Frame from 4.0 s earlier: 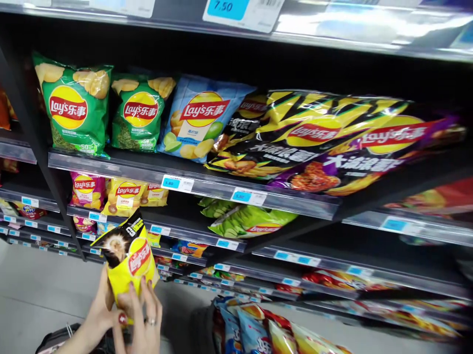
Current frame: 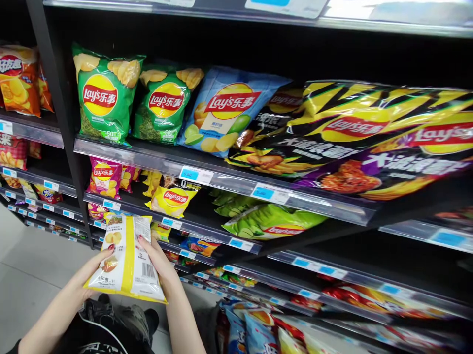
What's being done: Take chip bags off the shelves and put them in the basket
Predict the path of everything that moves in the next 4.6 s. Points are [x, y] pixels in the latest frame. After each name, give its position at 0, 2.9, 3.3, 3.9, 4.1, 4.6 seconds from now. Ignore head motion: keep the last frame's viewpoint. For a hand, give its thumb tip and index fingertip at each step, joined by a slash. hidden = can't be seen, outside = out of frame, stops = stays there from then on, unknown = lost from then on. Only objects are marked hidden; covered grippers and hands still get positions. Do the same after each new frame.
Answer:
yellow classic Lay's chip bag: [127, 258] [132, 253] [141, 252] [136, 257] [135, 257] [127, 242]
left hand: [116, 250]/[126, 249] [106, 257]/[118, 239] [122, 262]/[127, 248] [120, 257]/[126, 252] [119, 256]/[121, 249] [120, 272]/[119, 246]
right hand: [139, 236]/[139, 229] [128, 275]/[140, 240] [158, 252]/[145, 250] [150, 252]/[147, 249] [151, 253]/[148, 249] [119, 289]/[117, 266]

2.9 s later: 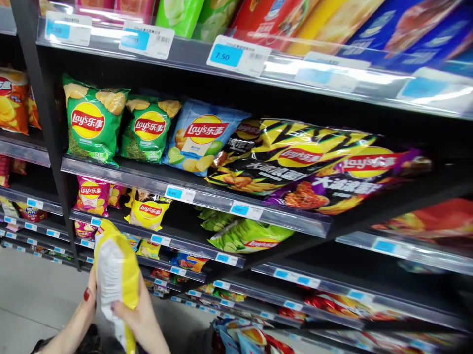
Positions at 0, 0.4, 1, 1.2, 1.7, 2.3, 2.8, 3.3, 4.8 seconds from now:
yellow and black Lay's chip bag: [148, 209] [148, 209] [148, 209] [148, 209] [148, 209] [148, 209] [160, 205] [153, 201] [159, 209]
yellow classic Lay's chip bag: [117, 280] [126, 278] [121, 283] [120, 283] [111, 266] [155, 302] [203, 287] [188, 229] [184, 220]
left hand: [90, 286]/[104, 262] [108, 290]/[113, 273] [106, 284]/[112, 277] [105, 282]/[107, 272] [105, 303]/[105, 270] [118, 295]/[137, 271] [151, 219]/[165, 219] [155, 220]/[164, 214] [143, 223]/[148, 210]
right hand: [114, 305]/[127, 263] [145, 276]/[132, 274] [137, 276]/[134, 272] [138, 277]/[135, 271] [103, 324]/[102, 296] [154, 339]/[158, 307] [194, 304]/[196, 292] [183, 243]/[190, 231] [188, 226]/[191, 217]

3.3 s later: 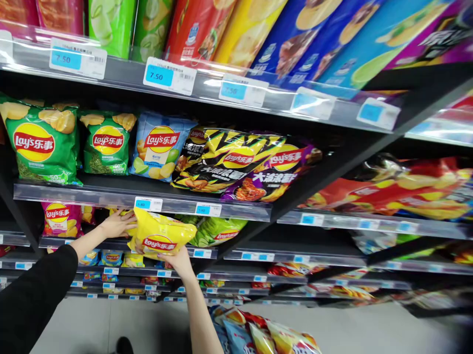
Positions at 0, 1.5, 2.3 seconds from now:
yellow and black Lay's chip bag: [122, 217] [116, 227] [116, 226]
yellow classic Lay's chip bag: [160, 237] [158, 226] [147, 219]
left hand: [130, 233]/[138, 224] [118, 239]/[121, 224] [113, 230]/[97, 212]
right hand: [157, 254]/[163, 239] [162, 232]/[165, 222] [153, 212]/[152, 211]

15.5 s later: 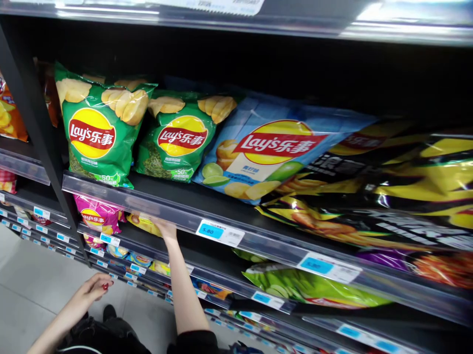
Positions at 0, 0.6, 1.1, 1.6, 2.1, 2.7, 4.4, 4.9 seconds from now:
yellow classic Lay's chip bag: [146, 224] [136, 267] [151, 283] [152, 288] [154, 294] [145, 289] [211, 263] hidden
left hand: [108, 286]/[111, 280] [115, 296]/[124, 266] [131, 289]/[127, 292] [130, 276]/[140, 269] [139, 283]/[137, 263] [140, 271]/[139, 265] [158, 234]/[157, 227] unknown
right hand: [160, 211]/[157, 212] [146, 266]/[148, 256] [164, 284]/[164, 276] unknown

